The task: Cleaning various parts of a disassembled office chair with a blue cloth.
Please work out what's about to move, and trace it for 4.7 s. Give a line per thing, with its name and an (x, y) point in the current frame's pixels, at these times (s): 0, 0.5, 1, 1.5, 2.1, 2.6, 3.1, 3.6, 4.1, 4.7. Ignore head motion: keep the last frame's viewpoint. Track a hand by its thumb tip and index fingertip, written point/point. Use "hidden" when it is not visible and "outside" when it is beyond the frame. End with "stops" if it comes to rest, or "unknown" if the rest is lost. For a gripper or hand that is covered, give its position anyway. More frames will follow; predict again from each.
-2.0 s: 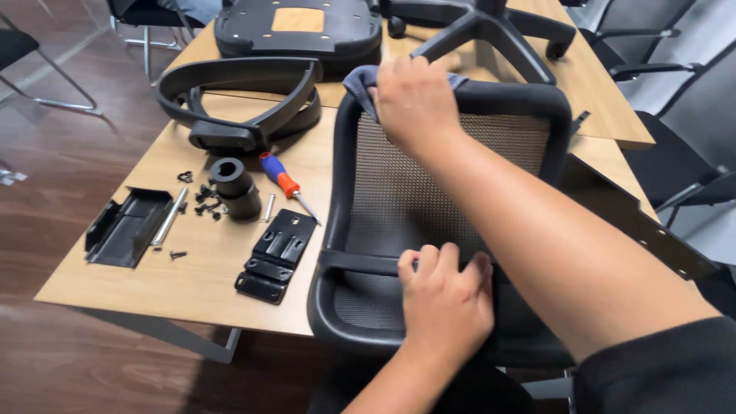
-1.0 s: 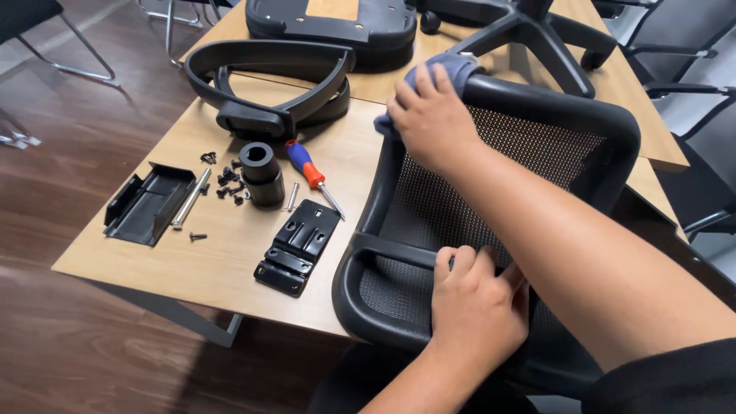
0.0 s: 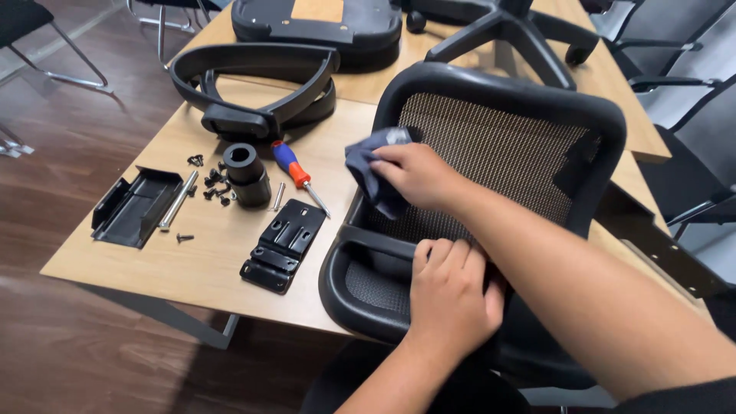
blue cloth: (377, 168) (406, 173) (344, 76) (403, 119) (372, 200) (397, 148) (373, 214) (378, 216) (505, 167) (505, 153)
black mesh chair backrest: (474, 213) (483, 218) (492, 220) (507, 211) (512, 214) (516, 217) (506, 223) (505, 224) (510, 220) (529, 217)
left hand: (501, 276)/(487, 259) (445, 203)/(392, 178) (350, 91)/(335, 92) (385, 56)/(381, 71) (376, 179)/(357, 173) (395, 120)/(383, 100) (378, 210)/(376, 198) (381, 206)/(381, 196) (508, 189)/(516, 157) (505, 160)/(496, 158)
right hand: (373, 170)/(368, 161) (423, 149)/(408, 149) (441, 232)/(449, 236) (460, 233)/(476, 266) (465, 236)/(476, 266) (463, 238)/(474, 269) (457, 243)/(469, 271) stops

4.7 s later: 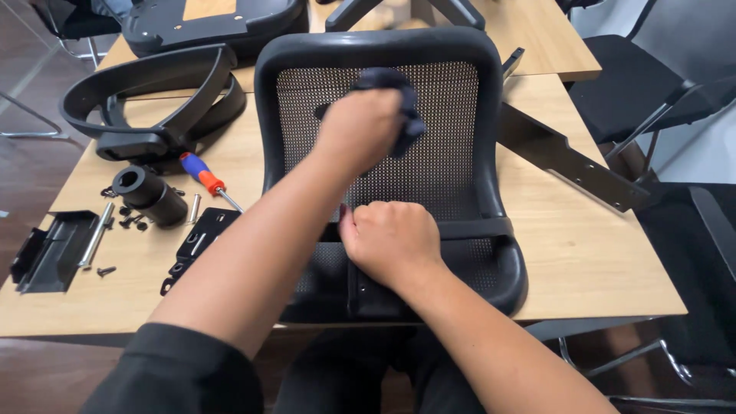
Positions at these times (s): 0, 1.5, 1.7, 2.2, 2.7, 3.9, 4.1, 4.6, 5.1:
blue cloth: (393, 108) (348, 157) (317, 136) (287, 184) (276, 137) (385, 171) (424, 105) (389, 102) (416, 200)
black mesh chair backrest: (384, 173) (353, 190) (351, 195) (353, 193) (350, 188) (359, 191) (359, 189) (363, 183) (355, 178)
left hand: (394, 116)/(388, 116) (368, 248)/(328, 255) (371, 257)/(326, 256) (368, 253)/(324, 254) (366, 249)/(323, 253) (365, 247)/(320, 254) (364, 246)/(318, 255) (366, 246)/(321, 252) (363, 238)/(320, 243)
right hand: (343, 212)/(365, 232) (350, 182)/(374, 145) (326, 138)/(332, 117) (311, 177)/(305, 175) (305, 148)/(300, 138) (409, 186)/(392, 174) (438, 116)/(434, 112) (414, 96)/(416, 98) (436, 210)/(437, 203)

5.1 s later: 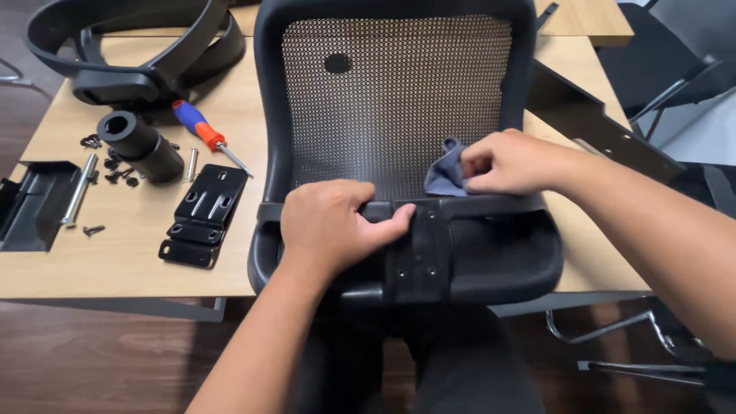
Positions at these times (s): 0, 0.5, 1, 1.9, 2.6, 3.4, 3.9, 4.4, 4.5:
blue cloth: (449, 173) (464, 233) (471, 228) (467, 230) (409, 238) (339, 249) (335, 207) (328, 232) (309, 234)
left hand: (406, 212)/(357, 216) (402, 211)/(351, 219) (401, 208)/(347, 215) (400, 204)/(348, 211) (356, 269)/(367, 237) (311, 266)/(303, 256) (341, 249)/(367, 212) (300, 250)/(323, 229) (289, 255)/(300, 231)
right hand: (471, 185)/(471, 177) (507, 201)/(504, 199) (479, 252)/(473, 232) (496, 249)/(474, 226) (448, 244)/(439, 221) (452, 247)/(441, 227) (429, 250)/(459, 190) (420, 243)/(457, 182) (418, 244)/(456, 181)

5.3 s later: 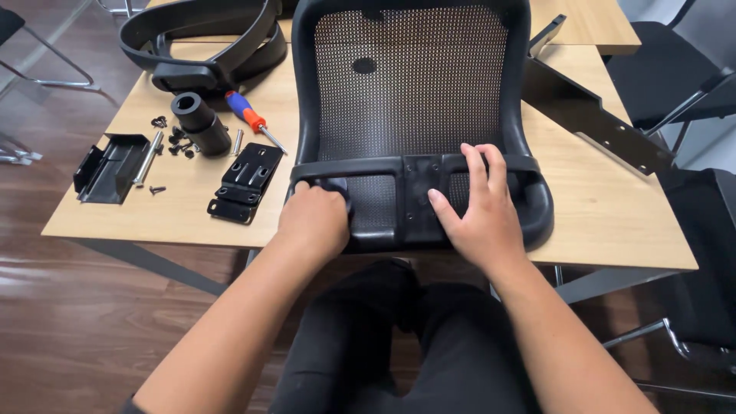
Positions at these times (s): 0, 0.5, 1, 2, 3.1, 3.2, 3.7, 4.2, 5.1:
blue cloth: (330, 191) (377, 201) (555, 195) (549, 198) (562, 163) (562, 161) (563, 113) (384, 84) (285, 74)
black mesh chair backrest: (414, 117) (409, 122) (407, 126) (444, 69) (395, 153) (402, 154) (408, 158) (426, 155) (413, 149)
left hand: (333, 219)/(327, 218) (378, 208)/(367, 188) (431, 258)/(463, 171) (400, 162)/(398, 142) (371, 206)/(369, 189) (375, 216)/(377, 202) (255, 188)/(295, 178) (271, 189)/(284, 172) (264, 197)/(280, 177)
right hand: (432, 197)/(466, 146) (440, 187)/(468, 146) (581, 177)/(556, 166) (587, 174)/(549, 153) (574, 145)/(559, 146) (569, 141)/(558, 146) (564, 119)/(573, 119) (361, 81)/(372, 83) (294, 87)/(282, 62)

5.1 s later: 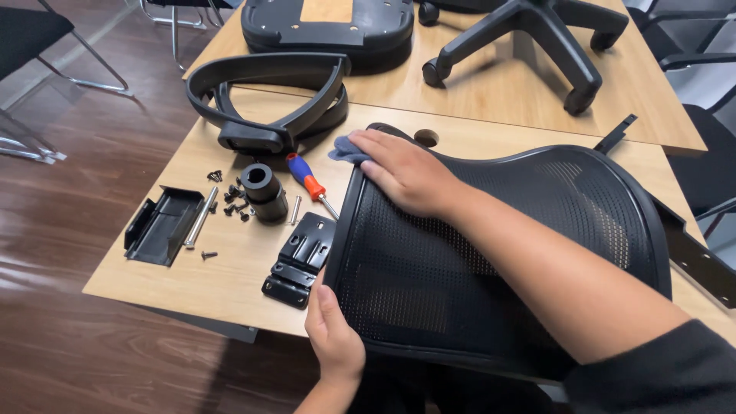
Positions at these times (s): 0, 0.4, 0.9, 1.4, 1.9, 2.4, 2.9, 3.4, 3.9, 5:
blue cloth: (357, 149) (376, 122) (377, 125) (356, 177) (415, 236) (505, 260) (535, 284) (461, 223) (441, 167) (600, 163)
left hand: (323, 287)/(336, 259) (318, 288)/(335, 259) (318, 284)/(332, 256) (299, 293)/(330, 252) (289, 291)/(327, 256) (309, 290)/(330, 255) (316, 288)/(334, 257) (322, 282)/(331, 254) stops
right hand: (366, 166)/(354, 135) (379, 117)/(375, 122) (373, 121)/(386, 148) (347, 206)/(356, 161) (405, 263)/(419, 217) (486, 282)/(509, 240) (520, 308)/(546, 263) (465, 247)/(469, 202) (441, 174)/(446, 154) (603, 165)/(600, 155)

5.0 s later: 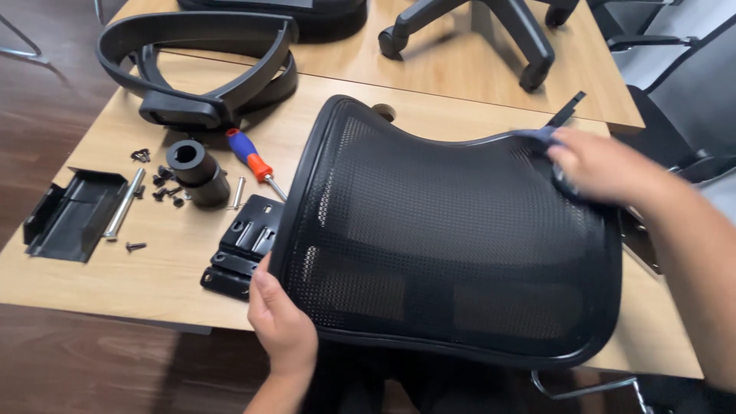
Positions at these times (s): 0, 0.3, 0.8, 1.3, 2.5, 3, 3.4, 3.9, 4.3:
blue cloth: (550, 149) (523, 149) (540, 197) (587, 274) (484, 159) (467, 134) (319, 107) (312, 111) (459, 130)
black mesh chair backrest: (451, 237) (442, 236) (435, 231) (433, 237) (440, 242) (441, 239) (449, 226) (453, 238) (443, 234)
right hand: (553, 152)/(550, 142) (518, 152)/(514, 136) (538, 224)/(550, 179) (564, 301)/(603, 266) (447, 153)/(468, 151) (470, 125)/(486, 134) (317, 96)/(324, 108) (315, 109)/(322, 108) (460, 131)/(479, 132)

